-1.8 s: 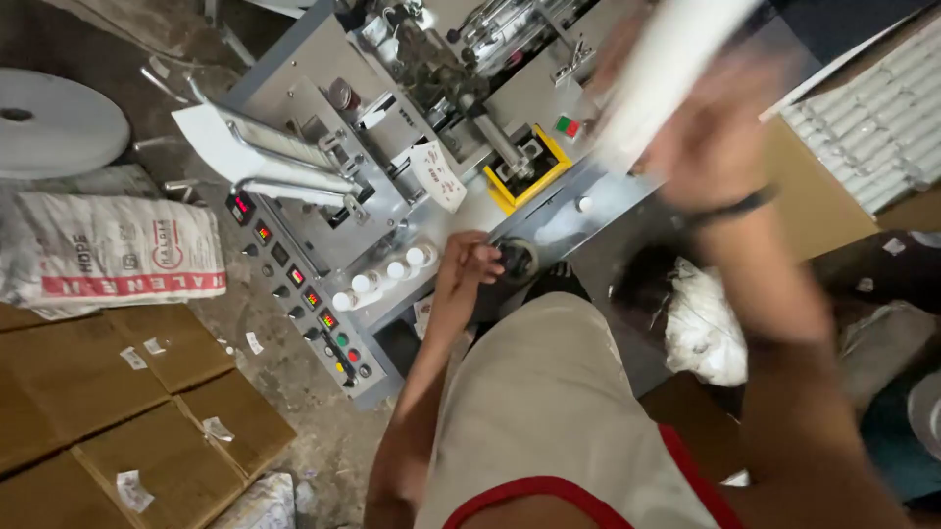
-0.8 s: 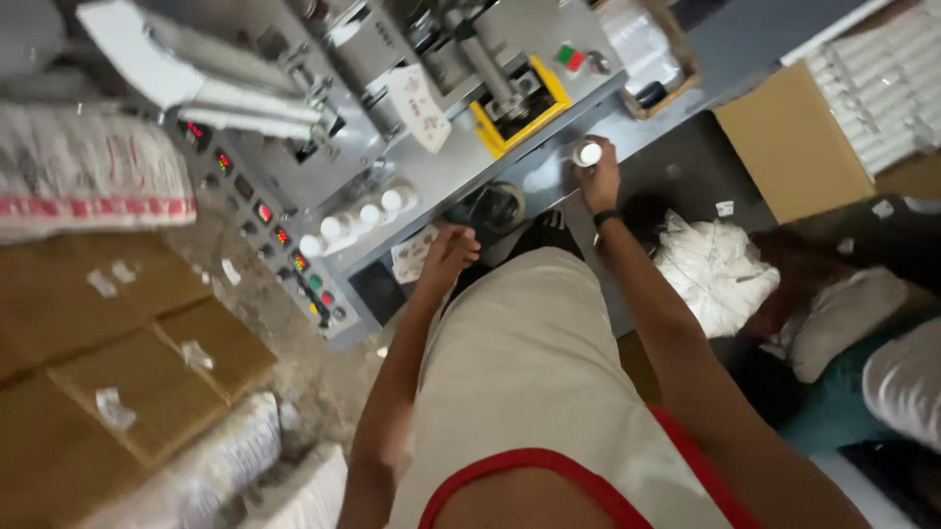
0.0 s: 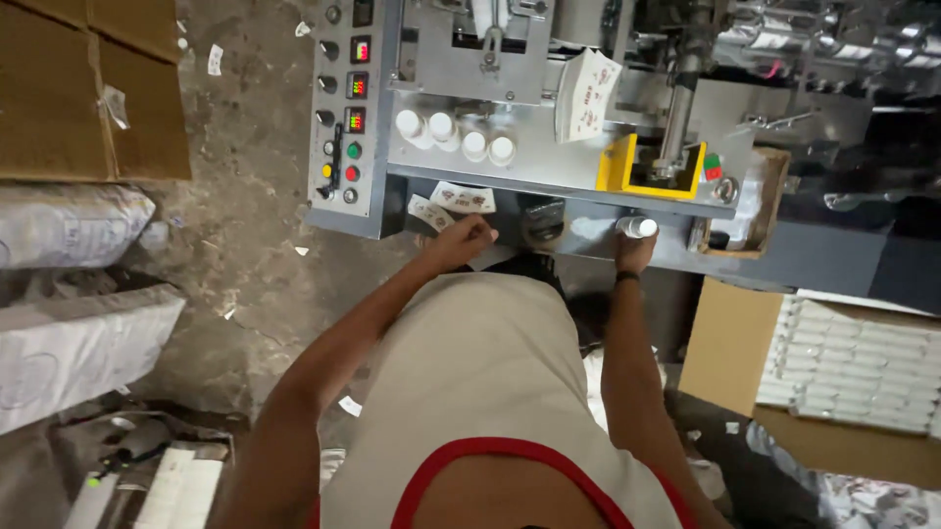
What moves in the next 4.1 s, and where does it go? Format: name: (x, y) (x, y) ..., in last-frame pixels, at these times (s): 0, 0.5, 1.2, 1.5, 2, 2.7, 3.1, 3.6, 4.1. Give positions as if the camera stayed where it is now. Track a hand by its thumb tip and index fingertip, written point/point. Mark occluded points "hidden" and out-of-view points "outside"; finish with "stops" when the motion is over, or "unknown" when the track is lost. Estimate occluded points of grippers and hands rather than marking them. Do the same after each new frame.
white paper cup stack: (637, 228) (505, 241) (453, 201) (454, 201) (453, 203) (444, 194) (436, 182) (448, 174) (640, 217)
white paper cup stack: (501, 150) (501, 150) (501, 150) (487, 131) (507, 119) hidden hidden hidden hidden
white paper cup stack: (475, 145) (475, 145) (475, 145) (475, 145) (475, 145) (475, 145) (444, 110) (497, 132) (497, 132)
left hand: (495, 235)/(487, 235) (494, 201)/(512, 212) (444, 191)/(450, 188) (442, 182)/(445, 188) (443, 185)/(448, 188) (430, 185)/(431, 178) (417, 173)/(423, 165) (440, 182)/(427, 161) (505, 226)/(497, 204)
right hand: (620, 227)/(643, 220) (530, 244)/(542, 192) (469, 167)/(475, 144) (487, 150)/(491, 123) (489, 137)/(502, 101) (475, 151)/(484, 117) (422, 122)/(429, 87) (446, 166)/(454, 135) (605, 218)/(620, 207)

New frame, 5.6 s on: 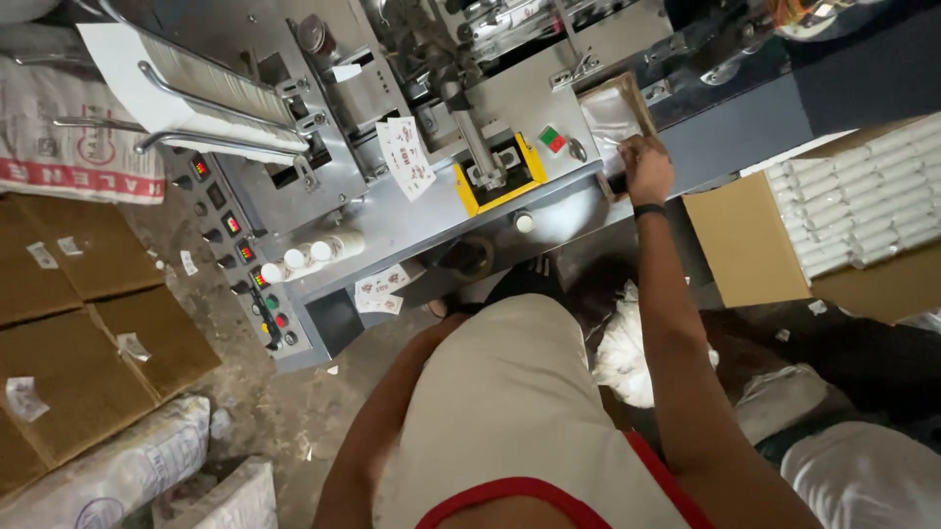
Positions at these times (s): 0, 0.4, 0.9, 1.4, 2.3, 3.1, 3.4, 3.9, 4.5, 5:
white paper cup stack: (335, 247) (335, 247) (335, 247) (335, 247) (335, 247) (335, 247) (326, 236) (381, 292) (364, 318) (801, 233)
bunch of clear plastic sleeves: (612, 129) (611, 132) (508, 296) (479, 253) (341, 308) (347, 228) (385, 222) (328, 318) (349, 276) (508, 246)
left hand: (431, 307)/(427, 297) (460, 294)/(454, 281) (494, 308)/(477, 260) (430, 290)/(420, 292) (317, 327)/(310, 329) (301, 294)/(296, 287) (325, 274)/(317, 266) (361, 313)/(350, 296) (344, 275)/(352, 268) (412, 291)/(419, 266)
right hand: (620, 147)/(625, 146) (625, 164)/(628, 161) (531, 283)/(520, 272) (412, 304)/(401, 253) (338, 323)/(348, 305) (332, 274)/(324, 269) (339, 243)/(314, 227) (313, 359)/(299, 351) (349, 298)/(352, 253) (490, 271)/(494, 222)

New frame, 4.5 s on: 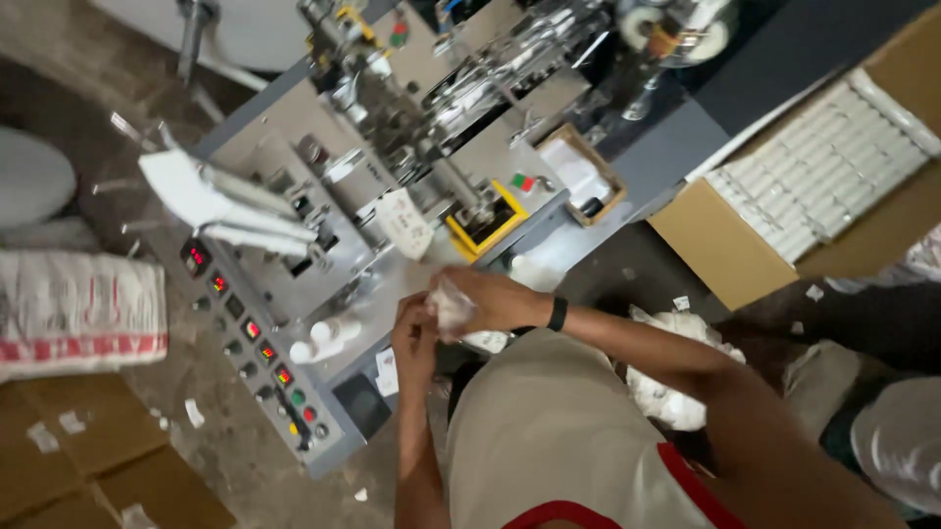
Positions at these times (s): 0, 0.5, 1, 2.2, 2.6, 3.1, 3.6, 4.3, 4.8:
white paper cup stack: (478, 331) (820, 149) hidden hidden hidden hidden hidden hidden hidden
white paper cup stack: (334, 331) (334, 331) (334, 331) (334, 331) (334, 331) (319, 333) (423, 329) (496, 267) (911, 49)
bunch of clear plastic sleeves: (448, 301) (568, 249) (467, 318) (472, 335) (366, 283) (399, 279) (389, 412) (478, 256) (810, 8)
left hand: (436, 309)/(440, 302) (502, 306)/(500, 283) (407, 341)/(408, 343) (430, 371)/(431, 371) (331, 372)/(322, 368) (352, 350)/(338, 344) (403, 366)/(399, 344) (459, 266)/(460, 267) (544, 239)/(534, 235)
right hand: (455, 321)/(445, 280) (558, 276)/(548, 233) (459, 360)/(462, 336) (464, 378)/(453, 372) (343, 329)/(315, 340) (357, 326)/(342, 313) (389, 415)/(379, 409) (478, 273)/(465, 229) (803, 24)/(818, 3)

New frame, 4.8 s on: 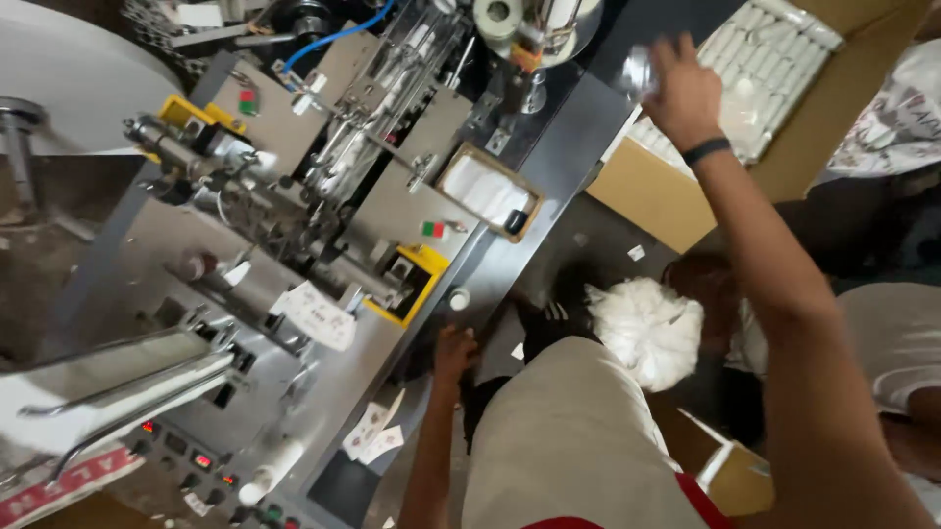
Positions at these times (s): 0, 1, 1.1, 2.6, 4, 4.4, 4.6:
white paper cup stack: (460, 300) (502, 287) (494, 291) (391, 453) (369, 439) (351, 436) (361, 436)
white paper cup stack: hidden outside (590, 32) (319, 482) (315, 457) stops
bunch of clear plastic sleeves: (637, 76) outside hidden (333, 485) outside (330, 486) (324, 484)
left hand: (473, 336)/(463, 328) (523, 299)/(493, 288) (519, 308)/(488, 297) outside/(371, 516) (360, 515)/(358, 503) (345, 499)/(334, 504) (353, 505)/(341, 504)
right hand: (635, 93)/(643, 70) outside (608, 88)/(588, 39) (326, 506)/(305, 485) outside (317, 511)/(317, 482) (316, 508)/(317, 481)

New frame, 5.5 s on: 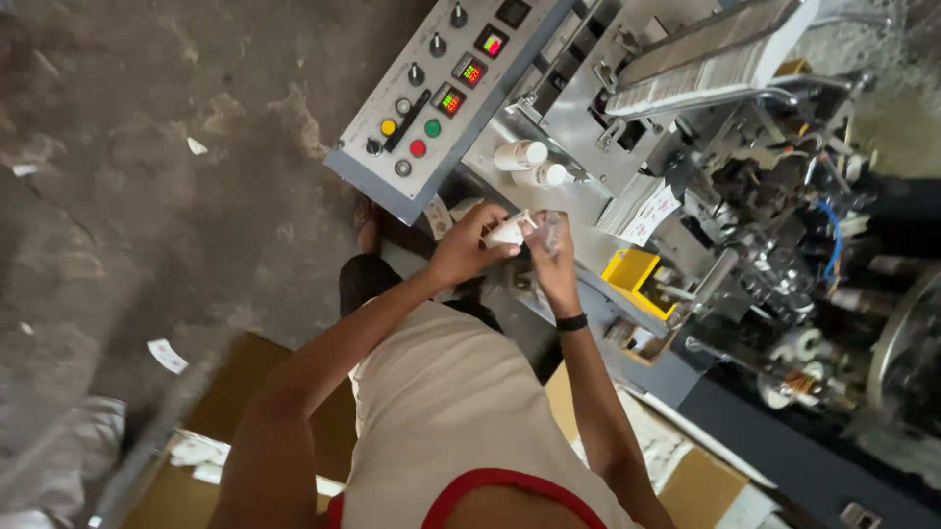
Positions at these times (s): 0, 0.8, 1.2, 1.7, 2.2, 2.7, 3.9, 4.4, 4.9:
white paper cup stack: (509, 231) (560, 313) (580, 303) stops
white paper cup stack: (543, 175) (543, 175) (543, 175) (543, 175) (543, 175) (543, 175) (543, 175) (528, 212) (542, 265)
bunch of clear plastic sleeves: (550, 235) (544, 309) (579, 337) (559, 212) (520, 258) (517, 246) (613, 221) (556, 250) (632, 281)
left hand: (516, 251)/(508, 222) (499, 202)/(493, 177) (523, 188)/(539, 150) (513, 187)/(524, 152) (504, 246)/(506, 240) (491, 232)/(498, 225) (538, 246)/(547, 241) (498, 246)/(517, 225) (536, 241)/(553, 224)
right hand: (527, 233)/(532, 222) (552, 311)/(573, 307) (565, 321)/(584, 324) (538, 218)/(576, 197) (513, 268)/(549, 226) (538, 287)/(546, 263) (562, 243)/(562, 237) (529, 255)/(537, 240) (611, 291)/(624, 268)

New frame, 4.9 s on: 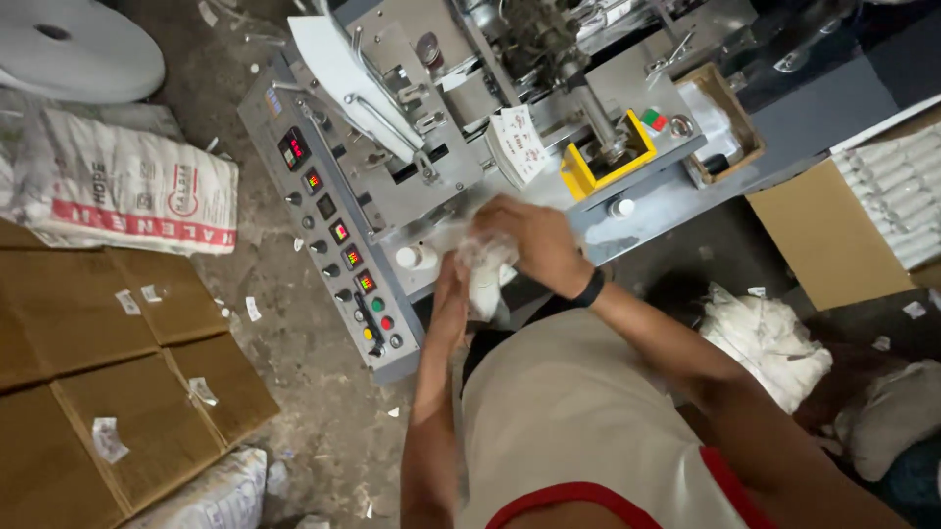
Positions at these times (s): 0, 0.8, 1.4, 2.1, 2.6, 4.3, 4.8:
white paper cup stack: (487, 287) (865, 157) hidden hidden hidden hidden hidden
bunch of clear plastic sleeves: (493, 247) (791, 170) (631, 257) (560, 222) (505, 243) (542, 269) (511, 274)
left hand: (470, 278)/(466, 255) (536, 239)/(534, 233) (519, 120)/(540, 102) (542, 217)/(536, 208) (492, 250)/(492, 244) (524, 248)/(520, 270) (503, 256)/(511, 284)
right hand: (493, 269)/(471, 254) (763, 200)/(763, 196) (635, 266)/(643, 257) (565, 247)/(560, 200) (528, 261)/(523, 230) unknown

